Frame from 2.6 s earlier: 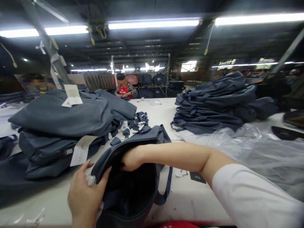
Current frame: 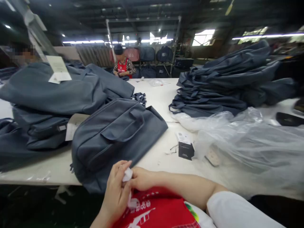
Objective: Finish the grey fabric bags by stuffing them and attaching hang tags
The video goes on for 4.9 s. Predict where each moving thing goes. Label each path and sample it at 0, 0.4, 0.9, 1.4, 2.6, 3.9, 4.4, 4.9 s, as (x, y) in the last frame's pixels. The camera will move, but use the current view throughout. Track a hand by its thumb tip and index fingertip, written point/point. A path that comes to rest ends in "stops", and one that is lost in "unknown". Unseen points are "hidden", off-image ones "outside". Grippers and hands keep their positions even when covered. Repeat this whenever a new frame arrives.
black and white hang tag bunch: (185, 148) (185, 148) (185, 148) (183, 148) (155, 159) (162, 172) (157, 162) (159, 166)
small crumpled white cloth: (127, 175) (123, 171) (129, 179) (126, 175) (140, 158) (148, 160) (147, 156) (147, 157)
left hand: (128, 179)/(127, 163) (125, 173)/(127, 166) (135, 174)/(132, 171) (131, 171)/(131, 165) (144, 151)/(146, 146) (153, 159)/(158, 155) (157, 155)/(156, 156) (159, 158)/(157, 161)
right hand: (123, 189)/(126, 189) (133, 180)/(129, 177) (179, 143)/(174, 141) (180, 136)/(179, 137) (158, 160)/(154, 142) (163, 166)/(161, 165) (161, 153)/(161, 154) (160, 154)/(160, 155)

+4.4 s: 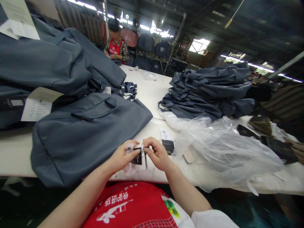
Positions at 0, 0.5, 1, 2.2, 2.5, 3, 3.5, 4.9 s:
grey fabric bag: (88, 133) (88, 133) (88, 133) (88, 133) (88, 133) (88, 133) (88, 133) (97, 142)
black and white hang tag bunch: (139, 156) (141, 161) (136, 154) (132, 156) (135, 155) (109, 180) (40, 181) (104, 198)
small crumpled white cloth: (129, 149) (129, 151) (124, 148) (124, 149) (129, 149) (113, 155) (42, 160) (107, 161)
left hand: (140, 150)/(139, 150) (142, 153)/(139, 155) (135, 147)/(130, 150) (134, 148)/(130, 154) (128, 148)/(132, 140) (123, 159)/(123, 152) (55, 153)/(70, 154) (112, 159)/(116, 159)
right hand: (145, 148)/(145, 149) (143, 149)/(143, 150) (139, 148)/(138, 149) (134, 155)/(139, 153) (133, 156)/(137, 159) (142, 134)/(143, 140) (96, 113)/(95, 118) (98, 159)/(101, 160)

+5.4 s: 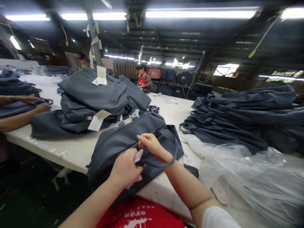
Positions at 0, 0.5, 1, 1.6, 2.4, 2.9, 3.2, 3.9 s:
grey fabric bag: (133, 151) (136, 156) (138, 152) (139, 156) (133, 159) (130, 162) (131, 159) (124, 161)
black and white hang tag bunch: (135, 177) (121, 148) (119, 145) (129, 149) (128, 156) (122, 152) (120, 151) (131, 153)
small crumpled white cloth: (139, 156) (113, 151) (113, 149) (117, 156) (103, 139) (82, 143) hidden hidden
left hand: (141, 162)/(138, 160) (117, 128)/(120, 131) (117, 128)/(120, 132) (122, 136)/(126, 137) (113, 117)/(114, 125) (99, 130)/(95, 127) (83, 140)/(78, 148) (100, 143)/(104, 144)
right hand: (137, 136)/(142, 146) (137, 137)/(140, 148) (122, 169)/(118, 149) (138, 141)/(129, 144) (130, 159)/(128, 156) (122, 151)/(124, 151) (121, 150)/(123, 151) (129, 155)/(130, 154)

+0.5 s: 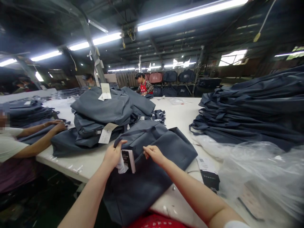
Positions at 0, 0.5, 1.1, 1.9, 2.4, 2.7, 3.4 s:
grey fabric bag: (145, 168) (147, 162) (147, 167) (141, 171) (140, 174) (141, 171) (134, 174)
black and white hang tag bunch: (129, 161) (127, 156) (137, 161) (137, 169) (130, 164) (129, 163) (140, 164)
small crumpled white cloth: (121, 165) (121, 162) (125, 169) (110, 154) (93, 159) hidden hidden
left hand: (122, 140)/(126, 142) (123, 140)/(127, 144) (128, 148)/(132, 148) (117, 131)/(120, 138) (106, 145)/(103, 142) (94, 155)/(91, 164) (108, 158)/(113, 158)
right hand: (143, 147)/(147, 158) (130, 185)/(125, 162) (144, 152)/(135, 155) (138, 172)/(137, 168) (130, 163)/(133, 163) (130, 162)/(132, 162) (138, 166)/(139, 165)

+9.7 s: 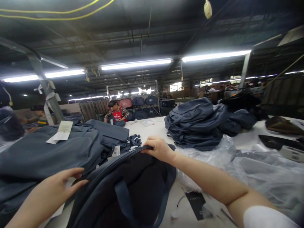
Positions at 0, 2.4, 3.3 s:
grey fabric bag: (126, 190) (121, 204) outside
left hand: (88, 181)/(83, 173) (86, 219)/(86, 205) outside
right hand: (142, 152)/(144, 149) (146, 158)/(143, 156) (115, 198)/(114, 199)

